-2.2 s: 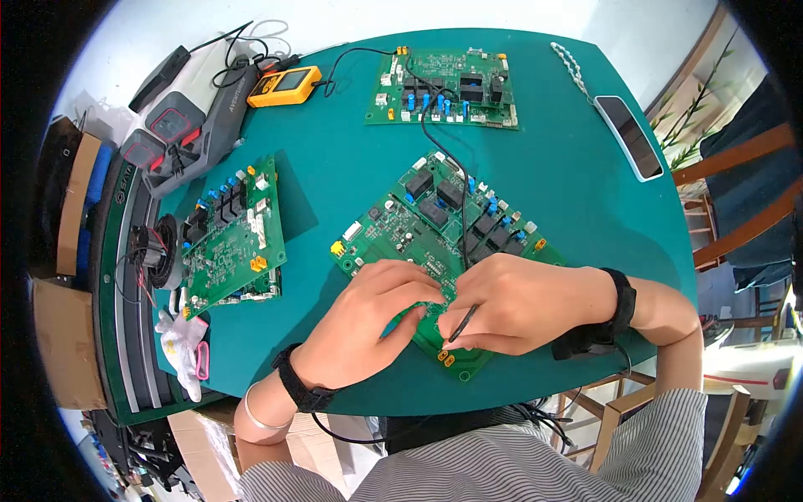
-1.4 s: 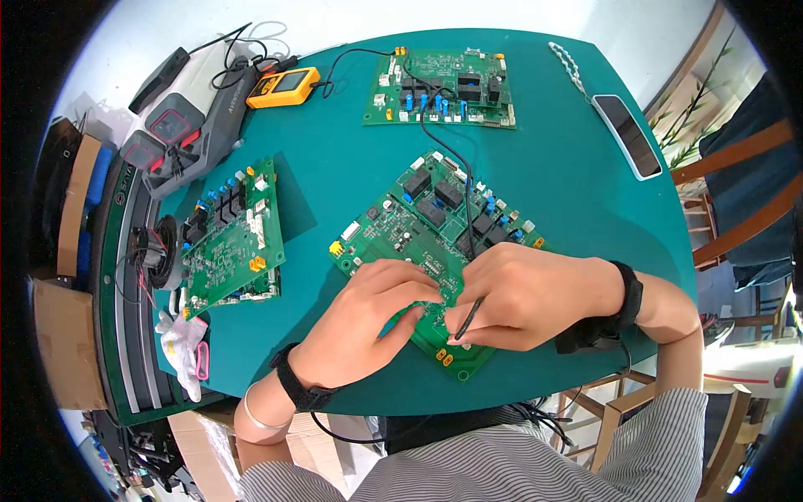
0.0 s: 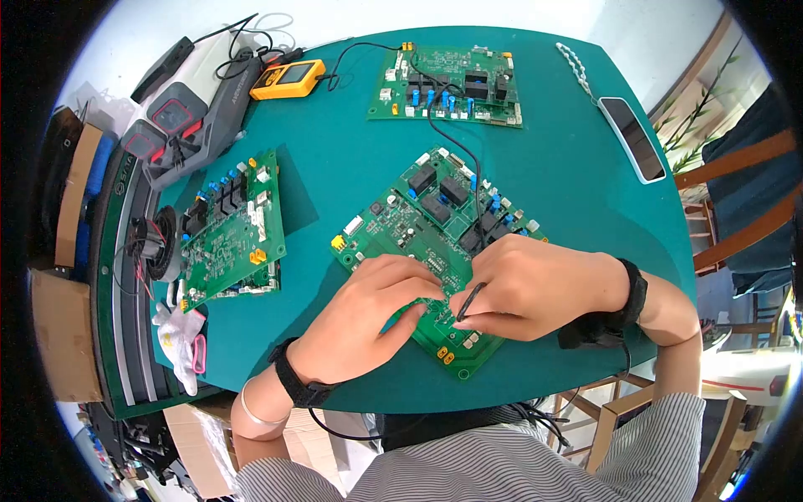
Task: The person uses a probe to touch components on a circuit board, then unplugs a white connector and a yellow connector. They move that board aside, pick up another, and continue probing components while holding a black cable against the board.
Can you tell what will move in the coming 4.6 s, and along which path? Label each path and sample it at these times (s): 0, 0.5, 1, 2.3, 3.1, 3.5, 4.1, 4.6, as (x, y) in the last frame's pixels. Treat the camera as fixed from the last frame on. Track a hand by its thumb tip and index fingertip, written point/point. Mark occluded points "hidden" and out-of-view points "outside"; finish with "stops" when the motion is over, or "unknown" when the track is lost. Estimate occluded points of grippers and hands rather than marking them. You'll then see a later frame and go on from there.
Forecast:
black probe cable: (473, 295) (478, 294) (480, 294) (470, 260) (473, 232) (462, 239) (361, 224) (348, 195)
right hand: (467, 330)/(482, 318) (460, 333)/(487, 312) (464, 325)/(486, 307) (464, 308)/(470, 296) (467, 285)/(483, 277) (458, 293)/(481, 276) (398, 225)/(398, 223) (376, 182)/(389, 187)

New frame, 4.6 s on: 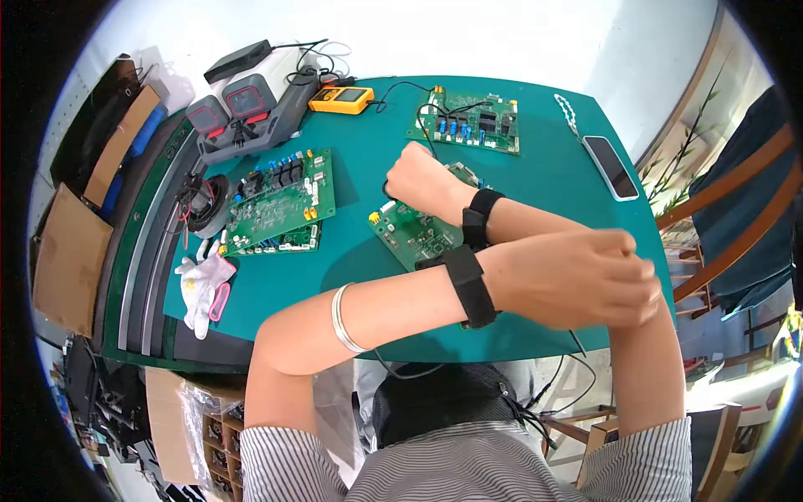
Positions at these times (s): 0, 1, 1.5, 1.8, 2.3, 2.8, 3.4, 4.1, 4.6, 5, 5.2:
green circuit board: (445, 236) (445, 236) (445, 236) (455, 236) (429, 245) stops
black probe cable: (385, 188) (496, 142) (541, 219) (505, 227) (468, 238) (450, 246) (460, 244) (465, 242) stops
left hand: (619, 312)/(638, 305) (473, 289)/(477, 260) (473, 302)/(480, 253) (466, 299)/(479, 258) (407, 296)/(435, 263) (434, 202)/(446, 174) (445, 223)/(456, 174) (438, 223)/(459, 176) stops
right hand: (407, 181)/(417, 187) (492, 153)/(488, 144) (503, 248)/(514, 235) (480, 259)/(489, 250) (442, 272)/(446, 261) (429, 272)/(431, 267) (438, 267)/(439, 267) (439, 268)/(437, 265) (442, 263)/(439, 262) (444, 261)/(442, 258) (446, 262)/(446, 260)

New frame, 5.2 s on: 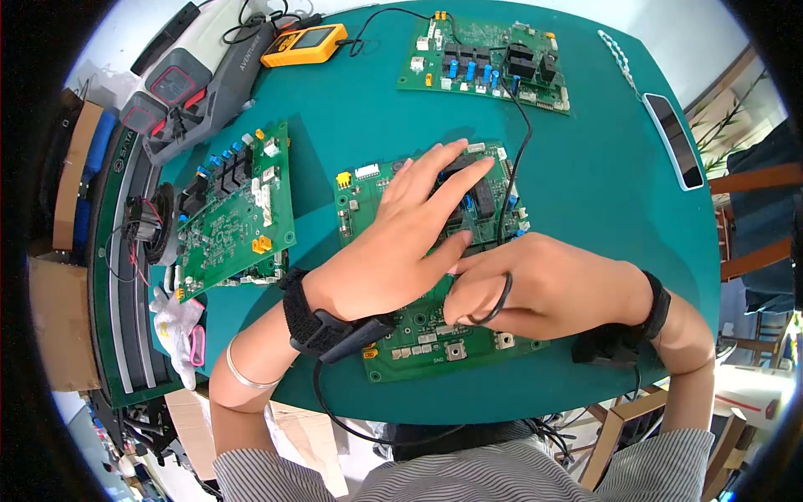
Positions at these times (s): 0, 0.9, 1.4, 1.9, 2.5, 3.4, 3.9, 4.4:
black probe cable: (506, 290) (485, 280) (481, 297) (473, 293) (474, 288) (479, 313) (472, 299) (476, 302)
right hand: (472, 326)/(471, 316) (441, 329)/(436, 317) (449, 341)/(428, 345) (443, 338)/(444, 336) (448, 336)/(448, 332) (444, 356)/(439, 355) (446, 348)/(440, 348) (449, 346)/(431, 347)

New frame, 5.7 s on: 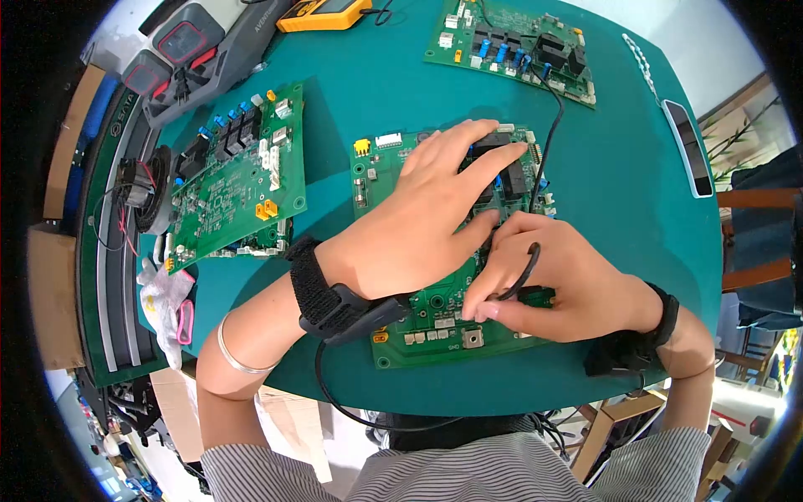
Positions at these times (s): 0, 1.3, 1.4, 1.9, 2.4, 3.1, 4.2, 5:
black probe cable: (529, 266) (533, 314) (530, 310) (517, 314) (520, 314) (527, 310) (524, 297) (526, 281)
right hand: (489, 305)/(473, 310) (476, 337)/(456, 339) (477, 338)/(456, 340) (474, 337)/(457, 339) (478, 342)/(483, 339) (481, 333)/(464, 330) (488, 329)/(483, 323) (481, 326)/(468, 319)

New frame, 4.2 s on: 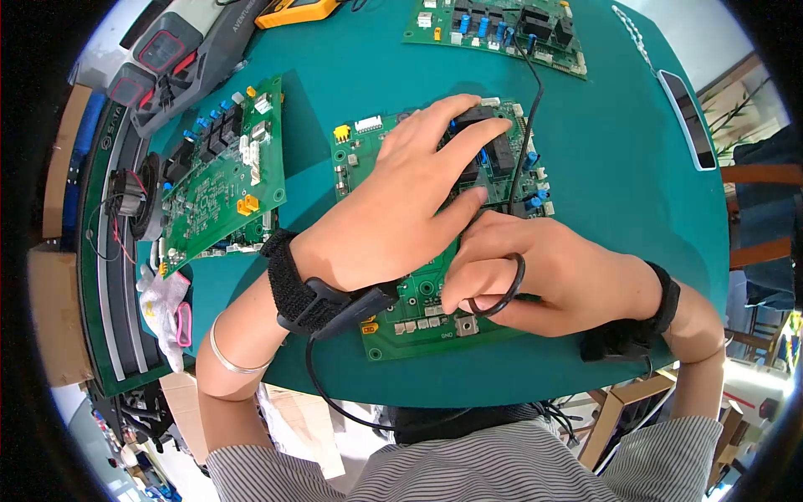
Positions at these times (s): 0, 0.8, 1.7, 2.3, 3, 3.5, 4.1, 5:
black probe cable: (517, 280) (519, 262) (507, 276) (508, 271) (499, 288) (488, 297) (491, 290) (611, 122)
right hand: (479, 315)/(474, 309) (471, 313)/(457, 305) (473, 314)/(467, 307) (473, 316)/(464, 305) (469, 327)/(455, 315) (471, 327)/(458, 322) (465, 330)/(456, 322) (540, 128)/(522, 120)

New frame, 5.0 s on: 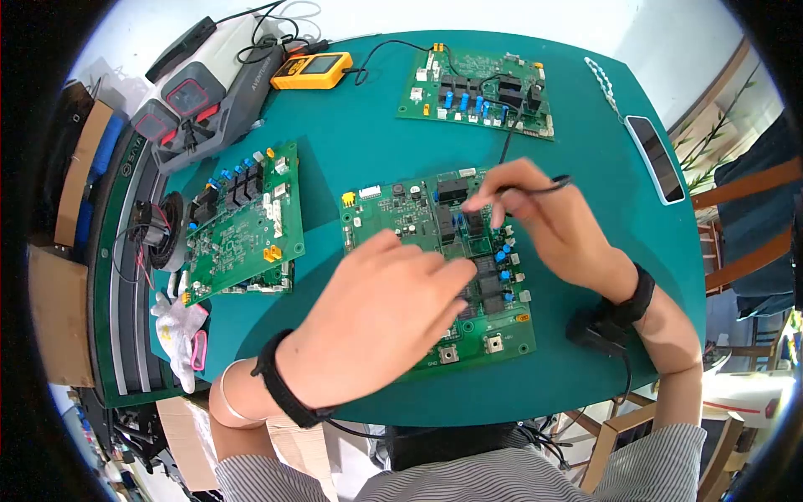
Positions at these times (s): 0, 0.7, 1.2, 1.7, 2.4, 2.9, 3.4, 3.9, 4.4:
green circuit board: (437, 271) (435, 269) (454, 256) (456, 259) (483, 225) stops
black probe cable: (556, 186) (537, 246) (567, 193) (550, 223) (573, 186) (576, 237) (537, 254) (518, 277) (518, 276)
left hand: (444, 299)/(461, 263) (447, 333)/(463, 313) (456, 323)/(449, 318) (460, 325)/(441, 309) (428, 245)/(422, 237) (460, 258)/(474, 234) (451, 294)/(449, 279) (416, 223)/(441, 223) (427, 224)/(454, 222)
right hand: (499, 198)/(485, 192) (485, 235)/(481, 224) (510, 201)/(519, 191) (502, 225)/(500, 216) (522, 201)/(533, 191) (481, 261)/(480, 246) (470, 278)/(479, 259) (452, 292)/(457, 275) (453, 291)/(461, 276)

